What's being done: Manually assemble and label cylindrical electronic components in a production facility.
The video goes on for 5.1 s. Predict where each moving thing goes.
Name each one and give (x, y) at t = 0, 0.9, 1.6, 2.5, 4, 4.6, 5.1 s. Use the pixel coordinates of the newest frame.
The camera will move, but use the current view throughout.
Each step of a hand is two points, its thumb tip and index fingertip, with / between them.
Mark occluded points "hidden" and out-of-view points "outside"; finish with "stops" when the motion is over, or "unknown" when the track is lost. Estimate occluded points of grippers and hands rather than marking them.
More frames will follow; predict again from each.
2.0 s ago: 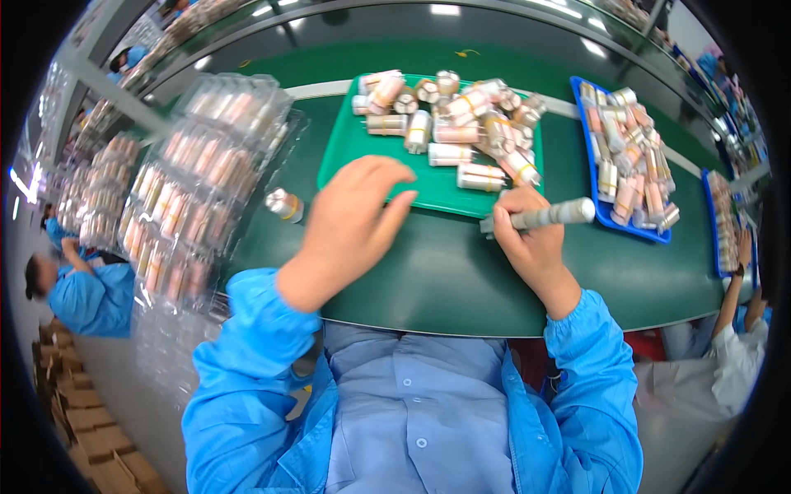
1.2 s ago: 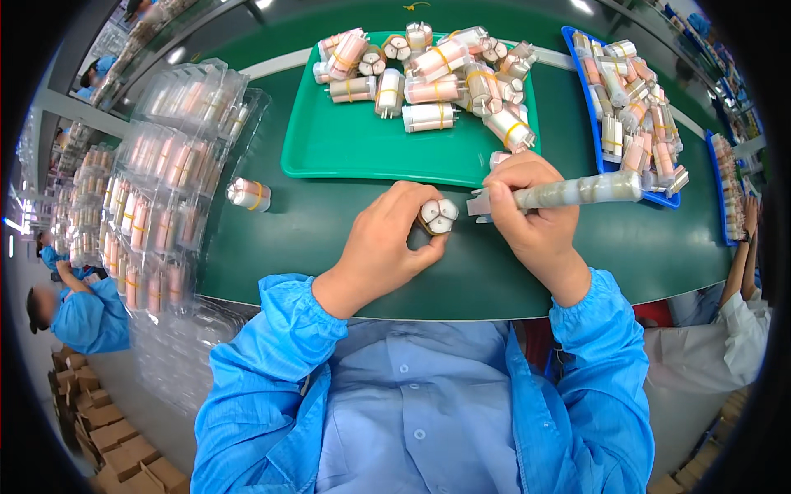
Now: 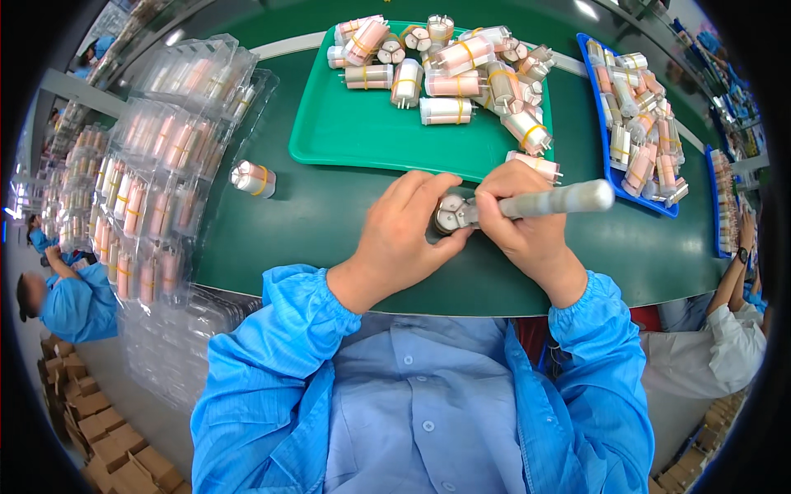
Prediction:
tape-wrapped metal hand tool: (539, 203) (564, 181) (571, 187) (537, 192) (559, 193) (538, 203) (542, 196)
rubber-banded bundle of cylindrical components: (450, 214) (452, 208) (424, 206) (294, 184) stops
left hand: (455, 226)/(457, 180) (451, 230)/(458, 174) (434, 219)/(423, 179) (489, 114)/(506, 84) (454, 238)/(457, 177) (453, 234)/(463, 175) (452, 241)/(464, 175)
right hand: (478, 193)/(489, 196) (497, 177)/(503, 180) (501, 174)/(508, 176) (499, 174)/(511, 179) (487, 188)/(499, 188) (469, 200)/(478, 199) (476, 193)/(485, 193)

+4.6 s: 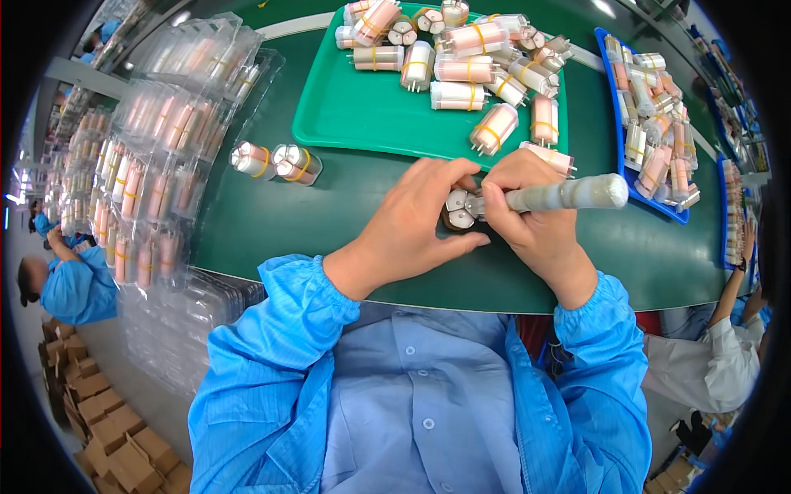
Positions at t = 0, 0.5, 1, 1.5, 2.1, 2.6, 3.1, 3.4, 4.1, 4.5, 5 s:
tape-wrapped metal hand tool: (551, 196) (556, 190) (593, 158) (571, 187) (557, 190) (551, 195) (546, 205) (547, 211) (543, 205) (528, 209) (567, 199)
rubber-banded bundle of cylindrical components: (297, 164) (297, 164) (297, 164) (297, 164) (293, 166) (148, 93) hidden hidden hidden hidden hidden
rubber-banded bundle of cylindrical components: (461, 209) (458, 207) (440, 200) (347, 226) (285, 194) (148, 125) (160, 117) stops
rubber-banded bundle of cylindrical components: (376, 20) (376, 20) (376, 20) (376, 20) (376, 20) (376, 20) (376, 20) (376, 20) (376, 20) (383, 13) (439, 161)
left hand: (461, 224)/(474, 163) (459, 230)/(475, 162) (445, 218)/(459, 175) (345, 238)/(353, 197) (312, 174)/(284, 153) (163, 103)/(153, 84) (170, 69)/(155, 84) (254, 128)/(211, 112) (140, 93)/(130, 73) (391, 19)/outside (442, 174)/(450, 133)
right hand: (479, 189)/(489, 189) (487, 182)/(497, 182) (538, 142)/(531, 152) (509, 175)/(516, 182) (504, 180)/(509, 185) (498, 186)/(506, 190) (494, 194)/(504, 195) (494, 198)/(503, 198) (488, 195)/(497, 197) (474, 201)/(485, 199) (502, 184)/(511, 185)

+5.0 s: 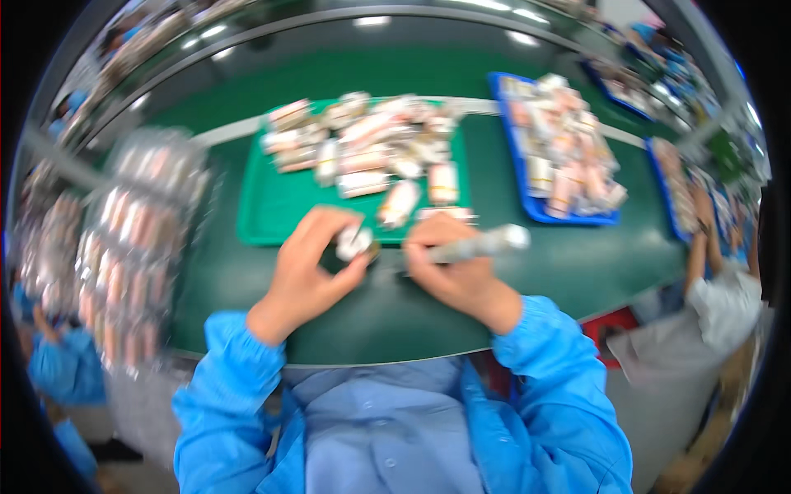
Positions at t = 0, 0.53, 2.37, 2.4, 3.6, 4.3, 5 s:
tape-wrapped metal hand tool: (467, 248) (463, 247) (460, 235) (460, 238) (458, 233) (600, 433) (498, 258)
rubber-banded bundle of cylindrical components: (355, 242) (383, 262) (383, 266) (383, 267) (322, 261) (160, 136) hidden
left hand: (360, 253)/(357, 219) (387, 281)/(382, 244) (385, 284)/(383, 225) (384, 284)/(383, 225) (313, 267)/(309, 223) (163, 141)/(149, 132) (234, 186)/(226, 175)
right hand: (407, 250)/(414, 250) (406, 248)/(416, 251) (399, 239)/(408, 240) (398, 240)/(407, 240) (408, 238)/(415, 243) (679, 472)/(678, 474) (526, 237)/(522, 215)

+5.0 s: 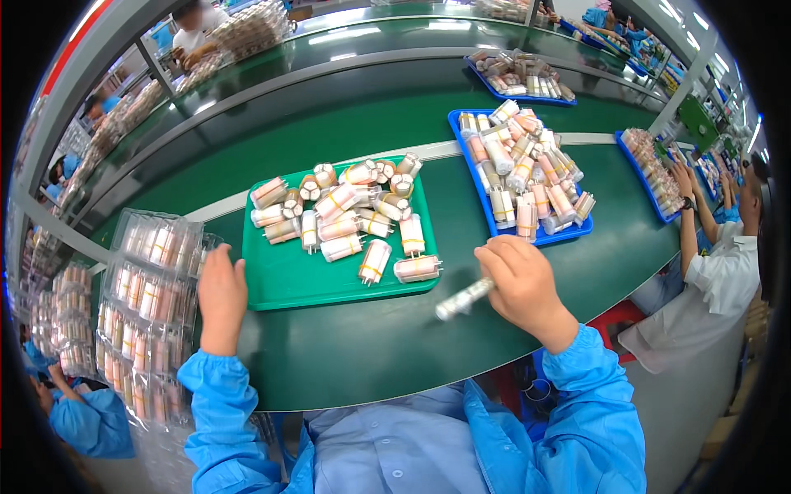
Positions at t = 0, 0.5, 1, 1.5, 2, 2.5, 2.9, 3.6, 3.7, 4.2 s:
tape-wrapped metal hand tool: (467, 296) (449, 264) (429, 90) (444, 87) (413, 90) (318, 102) (381, 126) (373, 149) (377, 167) (378, 121)
green plastic tray: (339, 237) (345, 267) (361, 286) stops
blue tray of components: (522, 79) (522, 79) (501, 75) (501, 78) (473, 82) (379, 91) (383, 96) (366, 116) (364, 127) (354, 165)
left hand: (233, 258)/(224, 249) (259, 301)/(248, 286) (241, 268)/(247, 274) (251, 280)/(269, 257) (255, 272)/(273, 256) (258, 268)/(269, 258) (267, 264)/(272, 254) (281, 269)/(278, 252) (281, 267)/(277, 251) (289, 258)/(282, 228)
right hand: (492, 272)/(483, 254) (461, 279)/(455, 261) (454, 93)/(453, 92) (460, 86)/(463, 88) (428, 89)/(429, 87) (345, 105)/(341, 102) (405, 121)/(401, 117) (399, 139)/(389, 133) (401, 155)/(392, 150) (362, 172)/(377, 171)

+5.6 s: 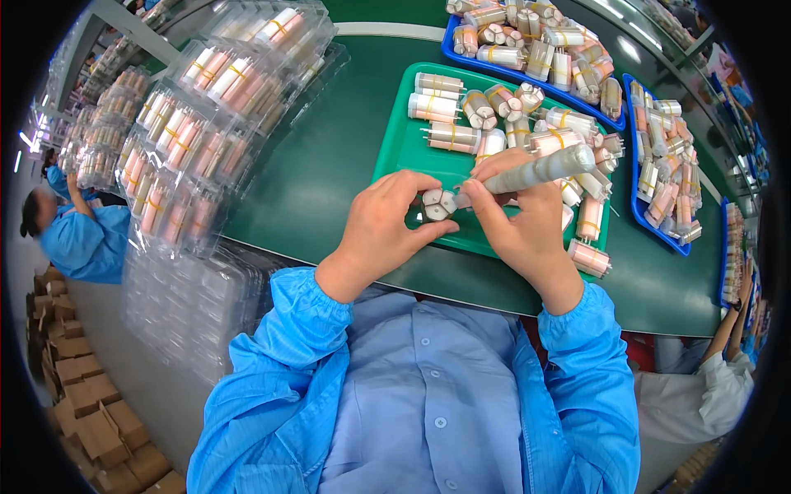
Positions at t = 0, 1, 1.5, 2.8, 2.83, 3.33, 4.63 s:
tape-wrapped metal hand tool: (529, 174) (533, 178) (537, 174) (526, 171) (526, 171) (584, 172) (551, 175)
rubber-banded bundle of cylindrical components: (438, 205) (440, 204) (450, 200) (455, 198) (457, 198) (326, 138) (328, 147)
rubber-banded bundle of cylindrical components: (454, 137) (454, 137) (454, 137) (454, 137) (454, 137) (454, 137) (442, 190)
left hand: (449, 228)/(437, 188) (441, 223)/(442, 159) (460, 221)/(458, 177) (464, 220)/(451, 180) (465, 219)/(453, 180) (329, 146)/(316, 109) (445, 213)/(442, 171)
right hand: (469, 185)/(480, 180) (468, 185)/(481, 180) (477, 180)/(490, 177) (474, 181)/(487, 178) (476, 180)/(488, 178) (520, 159)/(534, 159) (483, 178)/(497, 174)

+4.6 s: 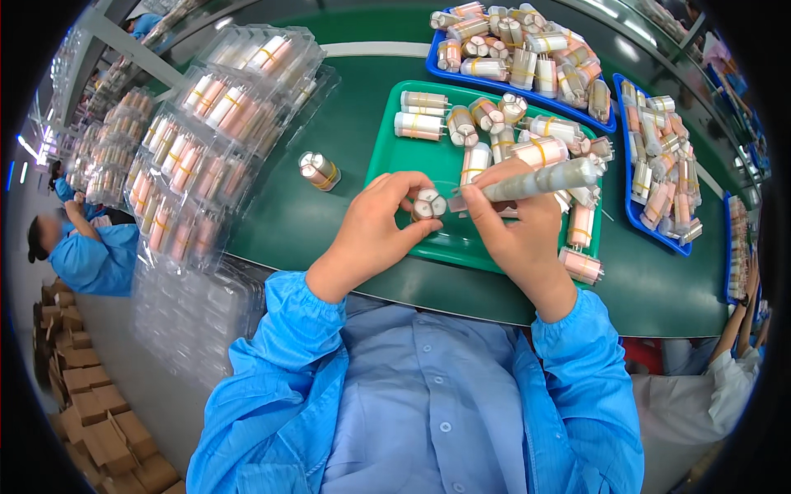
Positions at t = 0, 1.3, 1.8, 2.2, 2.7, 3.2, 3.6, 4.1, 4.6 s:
tape-wrapped metal hand tool: (531, 184) (507, 177) (525, 179) (509, 172) (539, 190) (526, 193) (517, 202) (499, 217) (498, 214)
rubber-banded bundle of cylindrical components: (320, 170) (320, 170) (320, 170) (320, 170) (320, 170) (322, 160) (239, 13) hidden hidden
rubber-banded bundle of cylindrical components: (428, 205) (435, 210) (435, 208) (436, 208) (340, 192) (311, 184) hidden hidden hidden
left hand: (433, 226)/(427, 186) (442, 232)/(436, 173) (437, 229)/(438, 166) (441, 230)/(440, 168) (355, 199)/(329, 161) (337, 175)/(314, 150) (242, 28)/(235, 5) (251, 32)/(244, 14) (397, 105)/(402, 84)
right hand: (463, 192)/(477, 187) (455, 197)/(469, 189) (465, 188)/(476, 182) (456, 192)/(469, 185) (476, 187)/(490, 180) (466, 196)/(478, 188) (458, 204)/(472, 196) stops

